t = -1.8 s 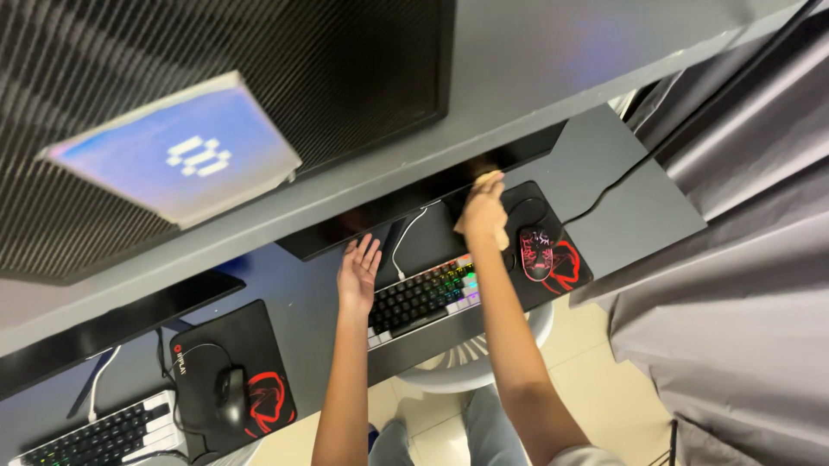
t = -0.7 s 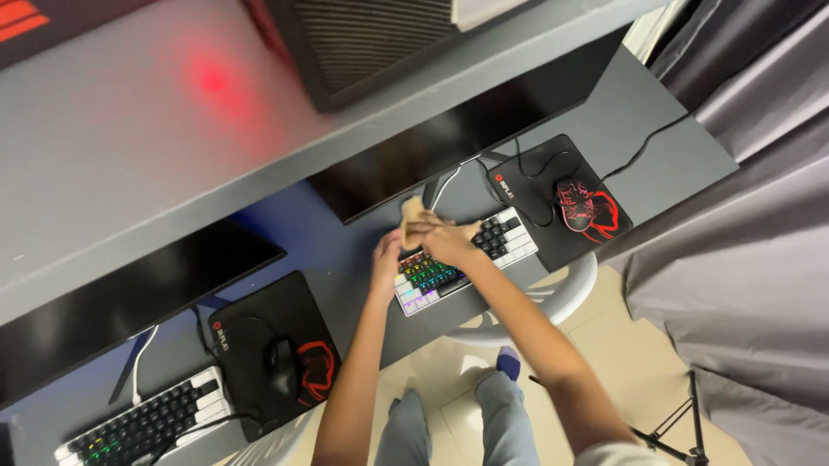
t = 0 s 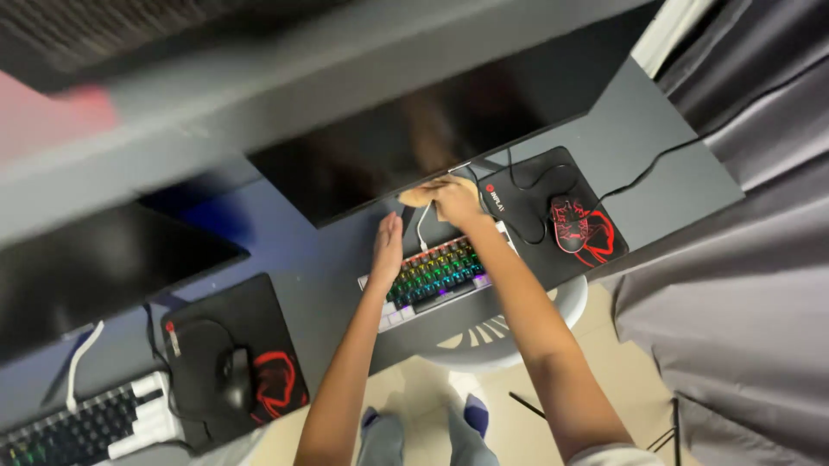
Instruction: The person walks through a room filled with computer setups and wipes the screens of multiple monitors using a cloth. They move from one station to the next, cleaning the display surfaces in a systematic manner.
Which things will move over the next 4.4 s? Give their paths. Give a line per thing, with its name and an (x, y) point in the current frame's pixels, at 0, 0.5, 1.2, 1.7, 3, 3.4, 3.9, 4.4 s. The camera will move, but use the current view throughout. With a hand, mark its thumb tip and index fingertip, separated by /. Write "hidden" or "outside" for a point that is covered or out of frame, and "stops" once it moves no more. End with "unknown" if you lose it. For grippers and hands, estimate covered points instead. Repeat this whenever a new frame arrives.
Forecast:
tan cleaning cloth: (430, 192) (452, 165) (436, 162) (486, 161) (483, 164) (405, 193) (368, 214) (351, 140)
left hand: (396, 219)/(393, 212) (428, 210)/(410, 195) (429, 212)/(410, 197) (441, 218)/(420, 204) (484, 220)/(480, 204) (408, 238)/(396, 225) (392, 238)/(379, 220) (350, 199)/(311, 152)
right hand: (436, 200)/(414, 193) (437, 183)/(434, 169) (436, 178)/(439, 168) (454, 163)/(459, 149) (451, 172)/(453, 161) (414, 211)/(393, 198) (392, 214)/(367, 200) (362, 95)/(350, 81)

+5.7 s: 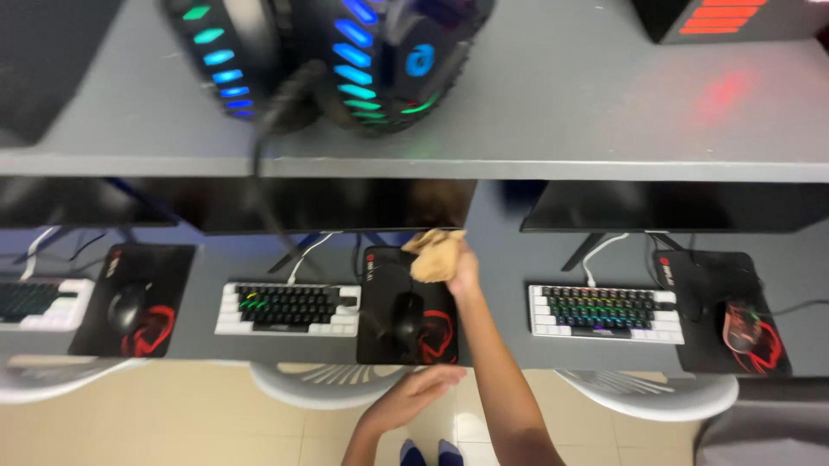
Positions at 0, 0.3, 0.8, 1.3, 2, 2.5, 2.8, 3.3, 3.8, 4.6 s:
tan cleaning cloth: (435, 255) (434, 250) (424, 260) (483, 345) (398, 394) (331, 384) (237, 369) (268, 323) (284, 324) (375, 304)
left hand: (446, 385)/(461, 374) (402, 378)/(422, 378) (370, 345)/(387, 331) (424, 356)/(436, 344) (385, 367)/(396, 354) (286, 341)/(303, 328) (183, 349)/(196, 331) (168, 319)/(192, 303) (181, 325)/(215, 312) (222, 325)/(256, 311)
right hand: (454, 240)/(445, 232) (457, 236)/(442, 228) (448, 244)/(435, 237) (508, 340)/(490, 334) (425, 386)/(409, 369) (349, 384)/(335, 363) (255, 356)/(238, 346) (278, 315)/(264, 301) (298, 308)/(285, 300) (373, 305)/(374, 304)

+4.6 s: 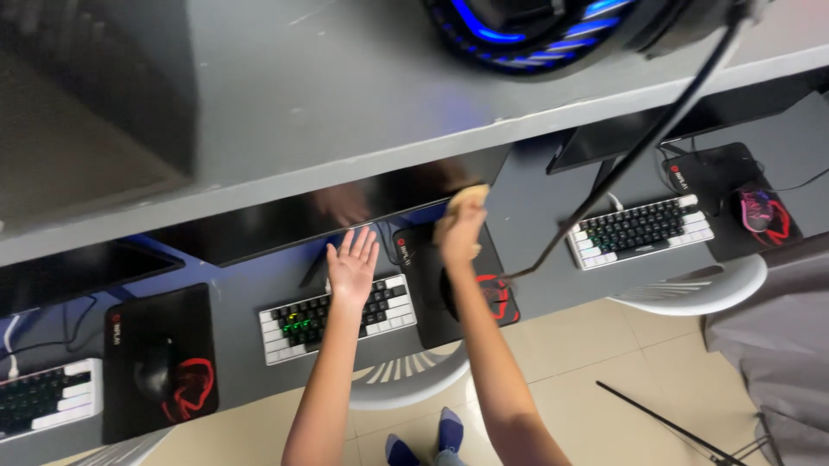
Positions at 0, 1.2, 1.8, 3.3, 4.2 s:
tan cleaning cloth: (466, 205) (440, 212) (291, 249) (472, 171) (531, 111)
left hand: (328, 243)/(354, 227) (292, 258)/(308, 241) (269, 262)/(290, 243) (410, 205)/(417, 194) (343, 111)/(319, 85)
right hand: (468, 204)/(463, 206) (423, 228)/(446, 204) (285, 272)/(279, 245) (492, 156)/(489, 137) (474, 74)/(477, 73)

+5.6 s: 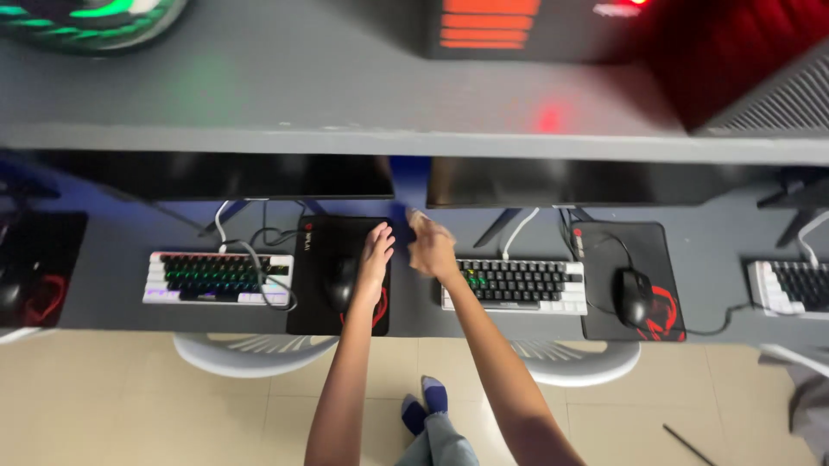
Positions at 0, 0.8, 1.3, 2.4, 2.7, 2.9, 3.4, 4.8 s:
tan cleaning cloth: (420, 230) (406, 230) (396, 230) (390, 228) (492, 246) (469, 275) (418, 282) (347, 191)
left hand: (381, 234)/(385, 224) (361, 201)/(348, 181) (356, 238)/(358, 232) (343, 218)/(348, 209) (350, 214)/(356, 204) (355, 210)/(362, 201) (369, 217)/(377, 205) (300, 206)/(311, 191)
right hand: (421, 240)/(411, 220) (392, 204)/(392, 190) (405, 217)/(403, 196) (417, 211)/(401, 205) (508, 249)/(492, 231) (489, 281)/(480, 264) (446, 274)/(432, 264) (322, 214)/(306, 184)

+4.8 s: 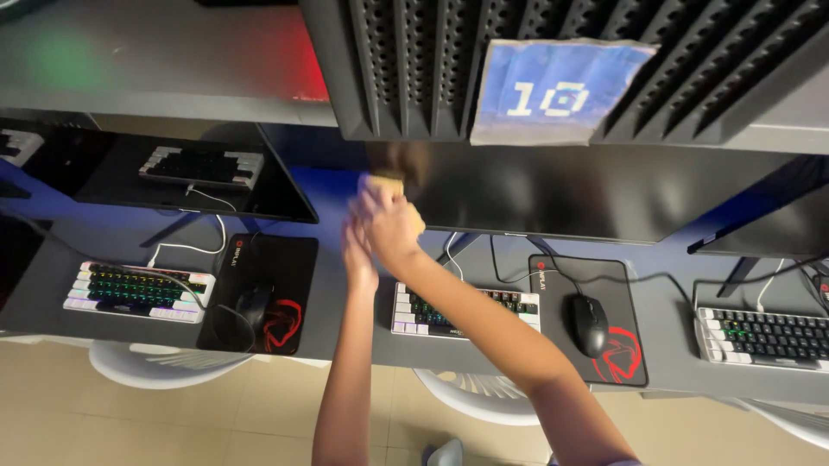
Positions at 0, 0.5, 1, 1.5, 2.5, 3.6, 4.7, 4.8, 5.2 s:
tan cleaning cloth: (395, 207) (425, 235) (459, 267) (497, 303) (516, 271) (503, 269) (555, 255) (532, 251) (484, 252)
left hand: (347, 221)/(356, 209) (396, 141)/(371, 106) (552, 185)/(540, 144) (491, 291)/(491, 279) (458, 282)/(439, 267) (404, 266)/(419, 256) (422, 247)/(431, 241) (411, 242)/(420, 234) (392, 244)/(405, 236)
right hand: (371, 228)/(357, 200) (416, 132)/(418, 117) (580, 171)/(582, 159) (516, 314)/(511, 284) (502, 271)/(515, 260) (506, 264)/(520, 255) (564, 250)/(569, 237) (550, 247)/(536, 242) (501, 248)/(488, 242)

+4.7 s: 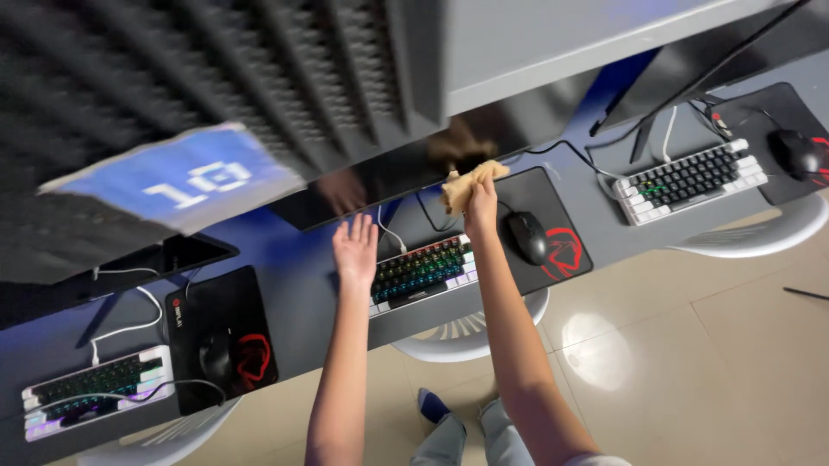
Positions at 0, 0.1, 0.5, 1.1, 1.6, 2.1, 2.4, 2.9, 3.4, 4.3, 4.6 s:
tan cleaning cloth: (469, 186) (448, 189) (403, 207) (348, 247) (420, 218) (391, 221) (432, 208) (421, 206) (354, 218) (460, 185) (435, 186)
left hand: (338, 226)/(348, 215) (324, 226)/(333, 213) (307, 235)/(320, 220) (314, 246)/(331, 233) (404, 249)/(397, 225) (382, 249)/(375, 241) (377, 250)/(371, 243) (371, 252)/(359, 242) (357, 257)/(330, 240) (403, 236)/(396, 222) (449, 240)/(445, 222)
right hand: (475, 178)/(477, 163) (463, 180)/(448, 179) (417, 197)/(404, 196) (356, 233)/(351, 228) (418, 236)/(401, 232) (387, 237)/(366, 224) (396, 183)/(397, 157) (389, 178)/(392, 154) (360, 236)/(343, 249) (442, 199)/(430, 174) (394, 180)/(404, 169)

